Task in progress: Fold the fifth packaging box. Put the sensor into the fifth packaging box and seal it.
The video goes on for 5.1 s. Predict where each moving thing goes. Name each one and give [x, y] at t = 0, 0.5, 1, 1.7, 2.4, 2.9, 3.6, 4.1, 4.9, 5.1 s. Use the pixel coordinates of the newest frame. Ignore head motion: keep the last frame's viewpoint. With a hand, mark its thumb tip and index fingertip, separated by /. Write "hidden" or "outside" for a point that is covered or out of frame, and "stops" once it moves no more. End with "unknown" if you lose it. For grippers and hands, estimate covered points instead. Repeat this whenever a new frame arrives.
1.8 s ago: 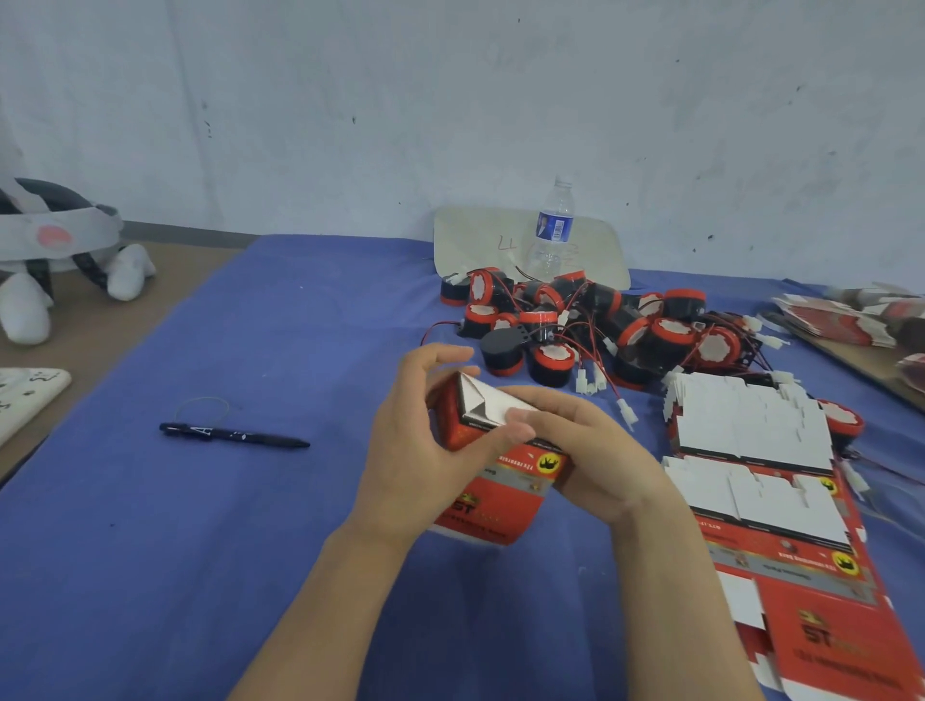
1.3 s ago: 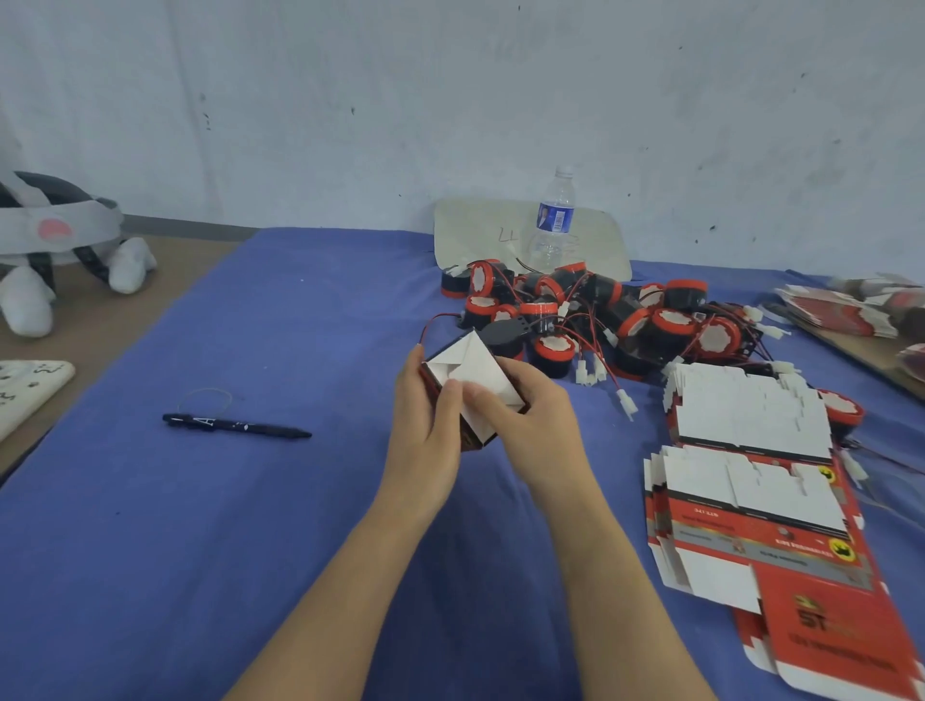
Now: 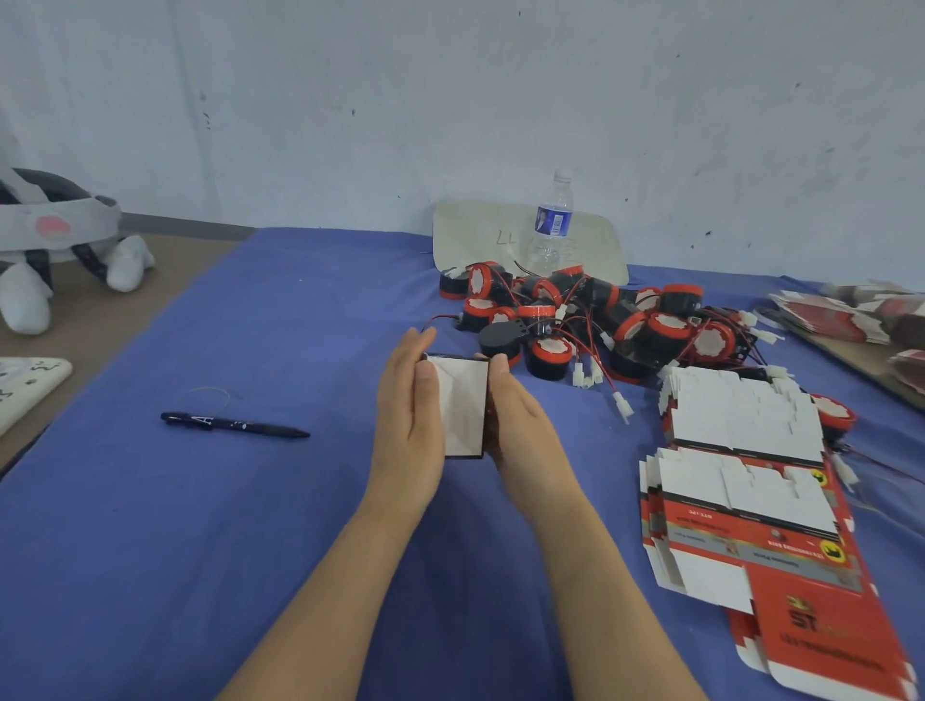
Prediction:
red and white packaging box: [460, 408] [481, 393] [456, 411] [479, 410] [454, 418] [418, 392] [426, 403] [440, 407] [466, 428] [468, 428]
round black and red sensor with wire: [502, 338] [502, 338] [502, 338] [502, 338] [502, 338] [495, 333] [515, 281] [427, 399] [440, 423] [439, 423]
left hand: [420, 361]/[437, 327] [424, 370]/[411, 340] [400, 390]/[408, 360] [447, 418]/[451, 384] [413, 407]/[412, 386] [383, 397]/[326, 351] [375, 386]/[391, 379] [396, 376]/[428, 397] [449, 411]/[431, 395] [450, 409]/[428, 400]
right hand: [483, 360]/[450, 364] [464, 393]/[460, 381] [450, 414]/[437, 422] [508, 410]/[499, 372] [499, 375]/[488, 409] [489, 376]/[506, 316] [511, 269]/[534, 266] [421, 358]/[455, 396] [520, 300]/[512, 293] [558, 314]/[555, 335]

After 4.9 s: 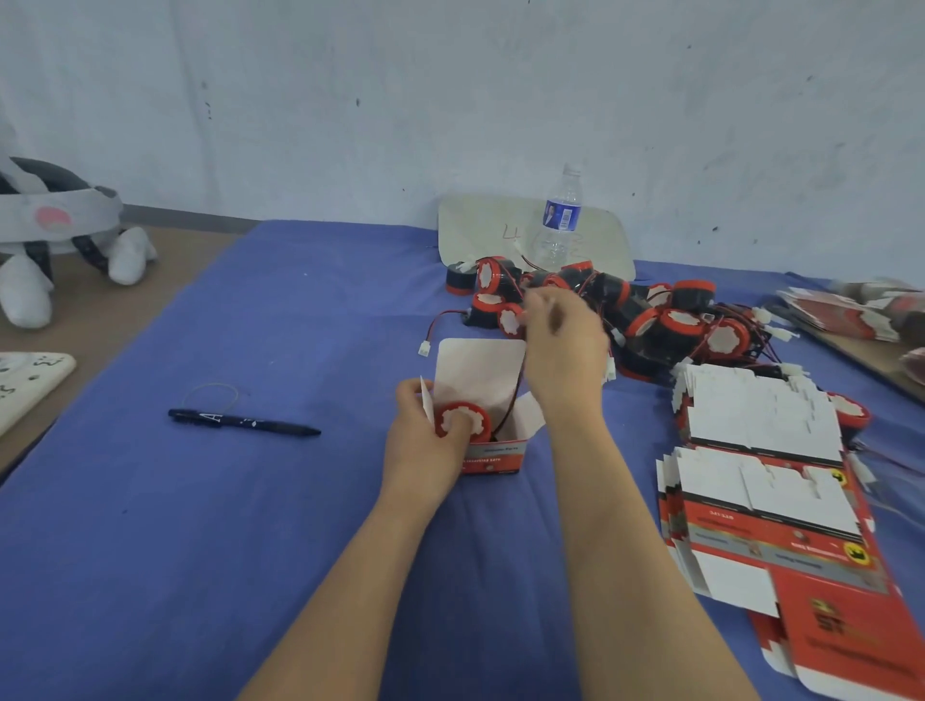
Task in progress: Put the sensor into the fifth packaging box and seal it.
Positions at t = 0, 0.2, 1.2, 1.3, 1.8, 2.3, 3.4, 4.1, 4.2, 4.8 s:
left hand: [463, 409]/[445, 392] [464, 407]/[443, 398] [470, 408]/[453, 405] [470, 408]/[453, 404] [472, 404]/[451, 405] [494, 401]/[452, 406] [479, 407]/[449, 405] [459, 412]/[446, 412] [459, 412]/[447, 411] [476, 411]/[450, 385]
right hand: [537, 296]/[528, 289] [576, 310]/[573, 332] [517, 393]/[483, 385] [505, 388]/[485, 398] [533, 408]/[492, 413] [523, 404]/[502, 405] [516, 401]/[499, 397] [496, 397]/[494, 393] [499, 404]/[491, 400] [509, 405]/[491, 398]

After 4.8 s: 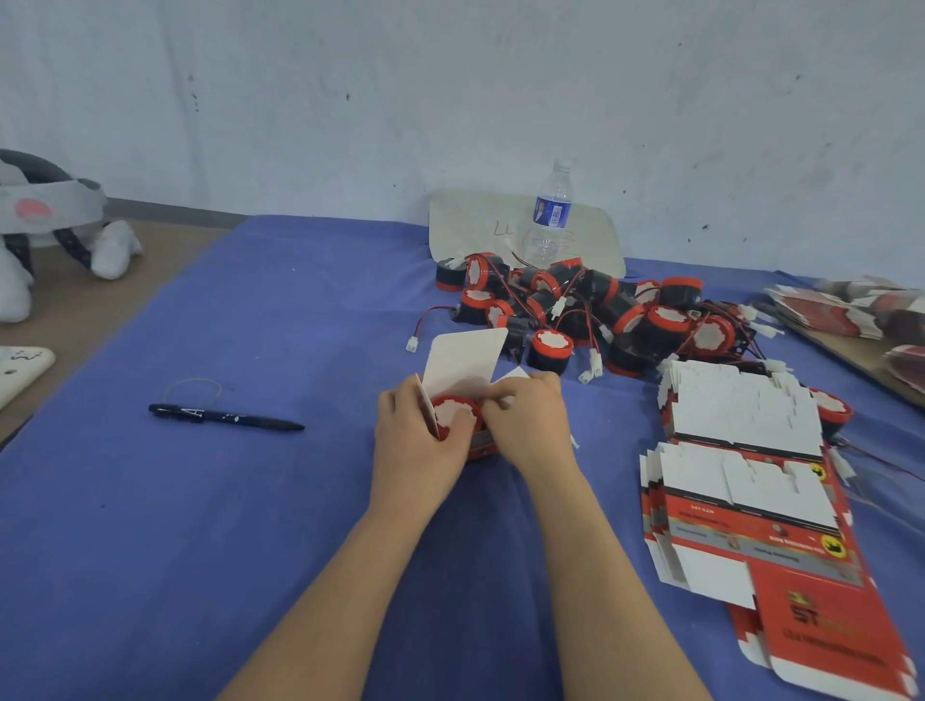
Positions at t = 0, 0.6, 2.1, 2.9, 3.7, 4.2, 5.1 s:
left hand: [461, 406]/[435, 380] [461, 410]/[429, 374] [441, 416]/[467, 404] [469, 405]/[448, 393] [446, 407]/[425, 362] [446, 409]/[429, 362] [454, 407]/[423, 363]
right hand: [495, 400]/[477, 393] [493, 383]/[521, 341] [500, 358]/[494, 380] [498, 372]/[502, 376] [513, 368]/[500, 349] [514, 372]/[518, 349] [485, 388]/[480, 413]

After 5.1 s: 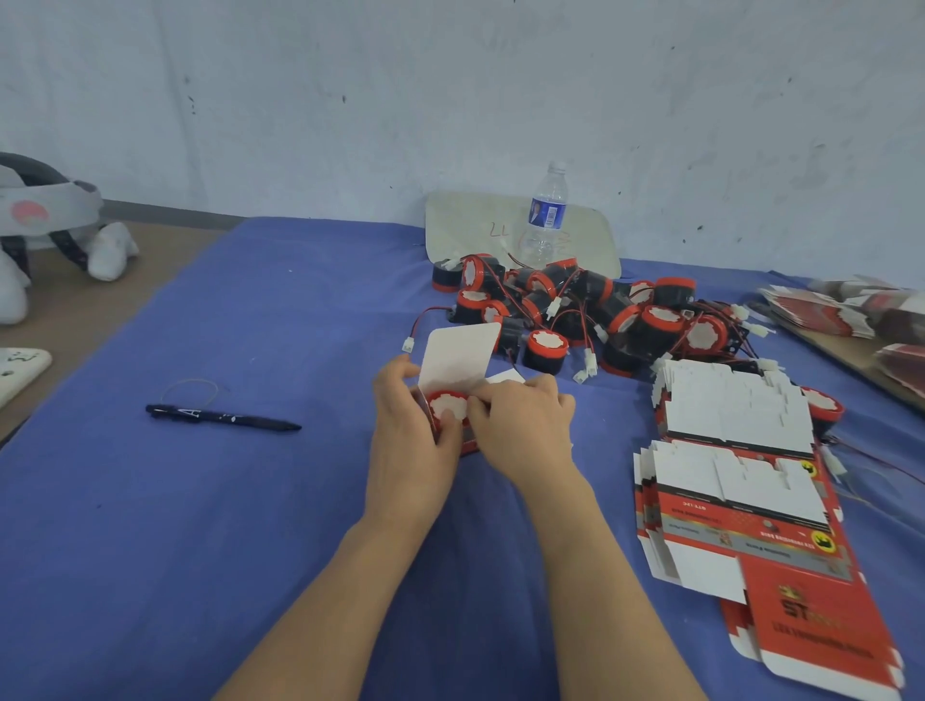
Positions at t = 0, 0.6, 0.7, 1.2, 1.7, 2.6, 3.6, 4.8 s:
red and white packaging box: [458, 402] [449, 398] [449, 399] [460, 423] [465, 429] [461, 431] [460, 436] [453, 429]
left hand: [449, 406]/[418, 362] [431, 405]/[432, 369] [429, 405]/[414, 375] [423, 415]/[447, 400] [465, 434]/[469, 402] [446, 402]/[453, 390] [446, 409]/[470, 396] [436, 412]/[401, 365]
right hand: [479, 388]/[475, 413] [477, 396]/[460, 394] [472, 392]/[472, 386] [475, 418]/[452, 376] [473, 437]/[466, 386] [474, 406]/[462, 392] [482, 400]/[457, 392] [481, 413]/[482, 383]

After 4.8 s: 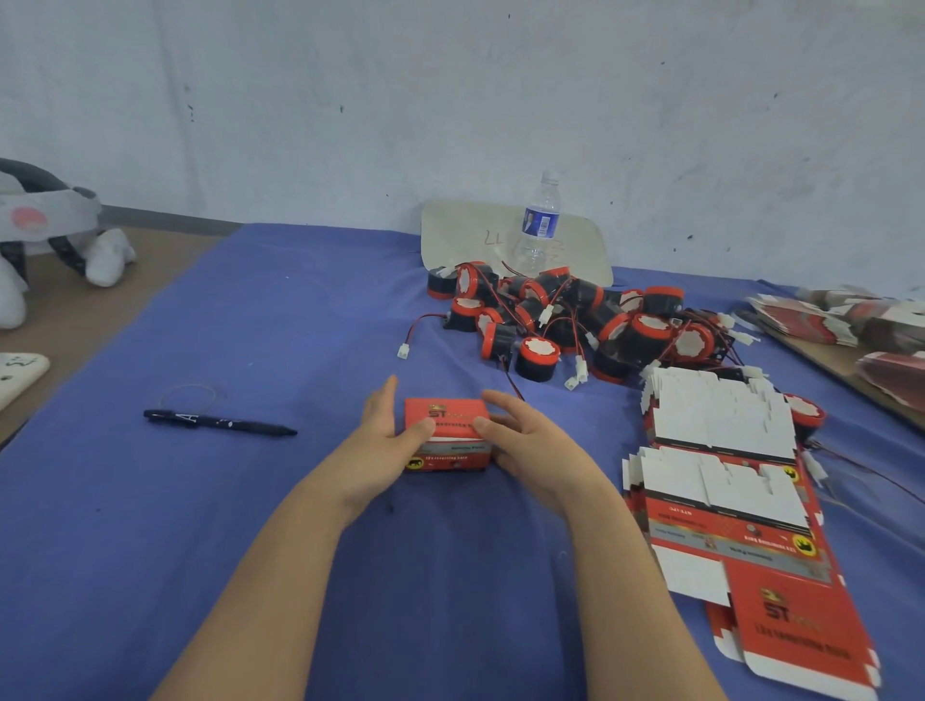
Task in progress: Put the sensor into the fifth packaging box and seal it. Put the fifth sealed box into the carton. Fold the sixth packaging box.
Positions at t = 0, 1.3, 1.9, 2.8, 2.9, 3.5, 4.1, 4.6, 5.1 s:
red and white packaging box: [739, 541] [739, 541] [744, 539] [763, 517] [769, 509] [674, 347] [474, 376] [476, 402] [476, 412]

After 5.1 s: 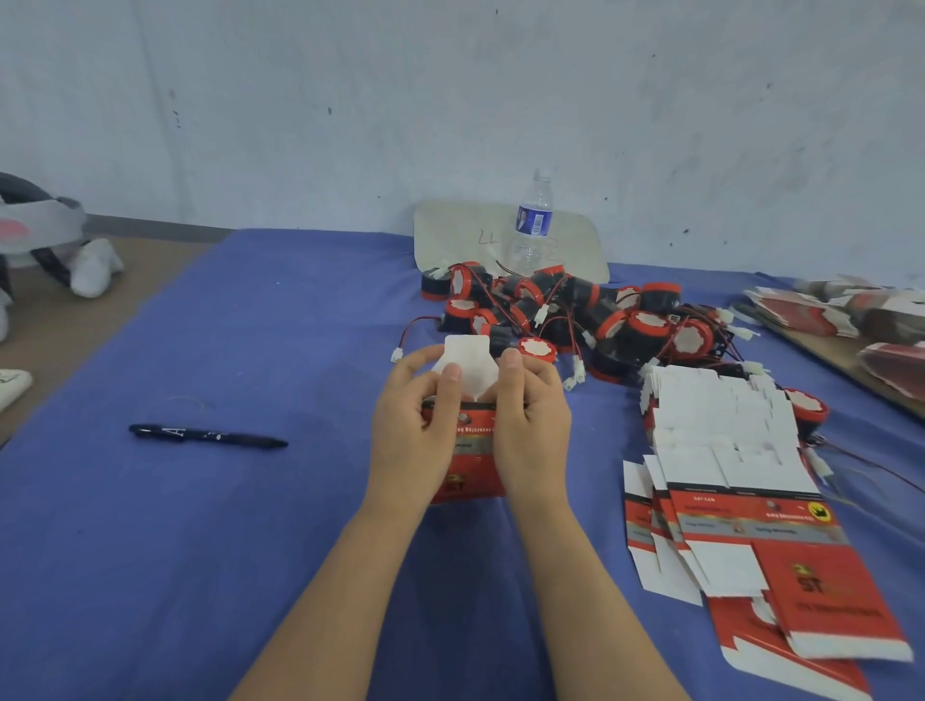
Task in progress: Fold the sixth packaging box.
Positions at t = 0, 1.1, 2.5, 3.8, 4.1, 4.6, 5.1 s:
red and white packaging box: [470, 419] [468, 377] [439, 384] [471, 381] [475, 380] [464, 381] [462, 382]
left hand: [452, 362]/[476, 376] [441, 339]/[435, 343] [430, 361]/[413, 348] [440, 373]/[441, 335] [443, 376]/[438, 338] [434, 365]/[417, 326] [432, 365]/[421, 320]
right hand: [507, 352]/[478, 388] [486, 375]/[474, 391] [460, 385]/[453, 370] [470, 378]/[484, 368] [474, 376]/[484, 350] [473, 365]/[474, 342] [477, 365]/[474, 334]

